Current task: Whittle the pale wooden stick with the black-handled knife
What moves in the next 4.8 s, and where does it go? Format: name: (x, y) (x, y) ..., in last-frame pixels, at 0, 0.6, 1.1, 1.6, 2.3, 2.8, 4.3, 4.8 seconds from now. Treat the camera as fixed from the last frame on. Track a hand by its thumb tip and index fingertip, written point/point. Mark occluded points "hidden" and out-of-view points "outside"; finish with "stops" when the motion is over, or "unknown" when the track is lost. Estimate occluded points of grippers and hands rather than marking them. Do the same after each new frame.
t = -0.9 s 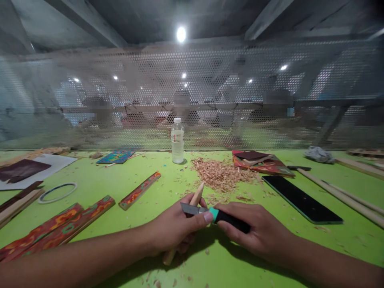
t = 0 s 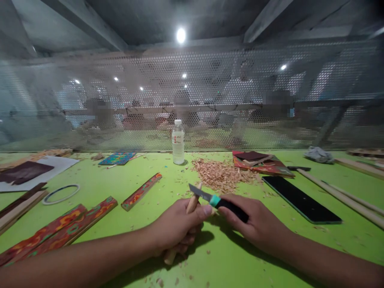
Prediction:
black-handled utility knife: (218, 202) (216, 213) (215, 204) (215, 212) (213, 202) (214, 199) (218, 196) (217, 198)
left hand: (215, 208)/(197, 218) (221, 215)/(200, 224) (211, 200)/(195, 217) (216, 213)/(199, 223) (211, 197)/(194, 214) (207, 193)/(193, 213) (209, 198)/(194, 213) (207, 196)/(192, 212)
right hand: (221, 211)/(217, 208) (221, 225)/(217, 216) (219, 212)/(217, 205) (219, 221)/(217, 217) (215, 214)/(216, 206) (216, 209)/(217, 203) (217, 205)/(218, 207) (217, 207)/(217, 206)

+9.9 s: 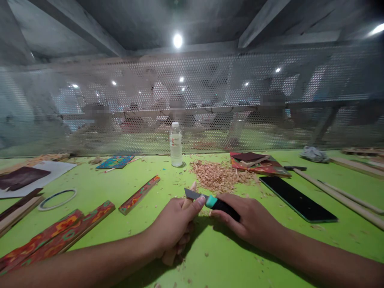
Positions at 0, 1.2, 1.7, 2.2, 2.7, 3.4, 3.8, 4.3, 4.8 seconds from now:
black-handled utility knife: (213, 203) (211, 205) (218, 193) (212, 207) (218, 192) (213, 205) (218, 190) (218, 192) (215, 198)
left hand: (206, 196)/(190, 215) (209, 198)/(192, 215) (206, 195)/(192, 215) (208, 203)/(200, 217) (209, 200)/(193, 216) (210, 207)/(199, 221) (206, 203)/(196, 218) (207, 204)/(197, 220) (208, 207)/(199, 223)
right hand: (214, 213)/(215, 209) (213, 216)/(214, 212) (217, 202)/(218, 202) (212, 217)/(213, 215) (217, 198)/(219, 201) (214, 217)/(215, 213) (217, 199)/(217, 200) (218, 200)/(221, 203) (215, 206)/(219, 208)

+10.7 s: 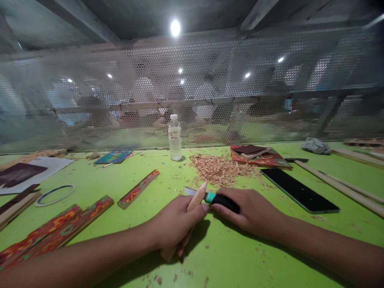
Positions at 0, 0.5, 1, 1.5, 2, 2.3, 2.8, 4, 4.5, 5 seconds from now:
black-handled utility knife: (212, 198) (212, 198) (212, 198) (216, 192) (219, 187) (218, 188) (217, 191) (212, 202) (218, 185) (219, 185)
left hand: (211, 205)/(203, 219) (210, 206)/(201, 222) (210, 206)/(201, 221) (211, 207)/(199, 225) (209, 204)/(194, 226) (210, 205)/(195, 224) (210, 198)/(196, 211) (212, 199)/(198, 210) (209, 197)/(192, 213) (210, 202)/(194, 215)
right hand: (214, 208)/(218, 205) (215, 208)/(219, 206) (215, 208)/(218, 205) (217, 200)/(220, 202) (219, 192)/(221, 197) (218, 195)/(223, 202) (218, 197)/(219, 196) (218, 213)/(208, 199) (220, 193)/(214, 186) (221, 193)/(216, 186)

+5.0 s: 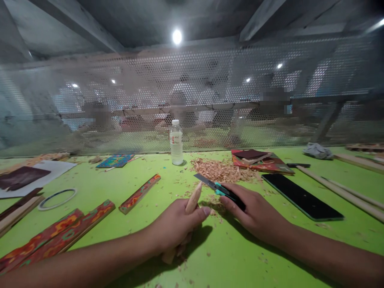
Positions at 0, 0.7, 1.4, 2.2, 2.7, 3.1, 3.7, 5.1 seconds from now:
black-handled utility knife: (220, 190) (218, 194) (222, 197) (212, 208) (219, 187) (213, 205) (216, 195) (216, 198)
left hand: (211, 208)/(196, 220) (211, 208)/(196, 218) (209, 210)/(196, 219) (212, 205)/(201, 214) (208, 198)/(193, 215) (212, 201)/(201, 210) (215, 213)/(197, 215) (210, 203)/(196, 221)
right hand: (222, 199)/(218, 192) (225, 206)/(223, 196) (222, 205)/(228, 203) (221, 218)/(208, 202) (223, 198)/(214, 186) (220, 215)/(208, 197) (221, 204)/(213, 191) (221, 209)/(214, 200)

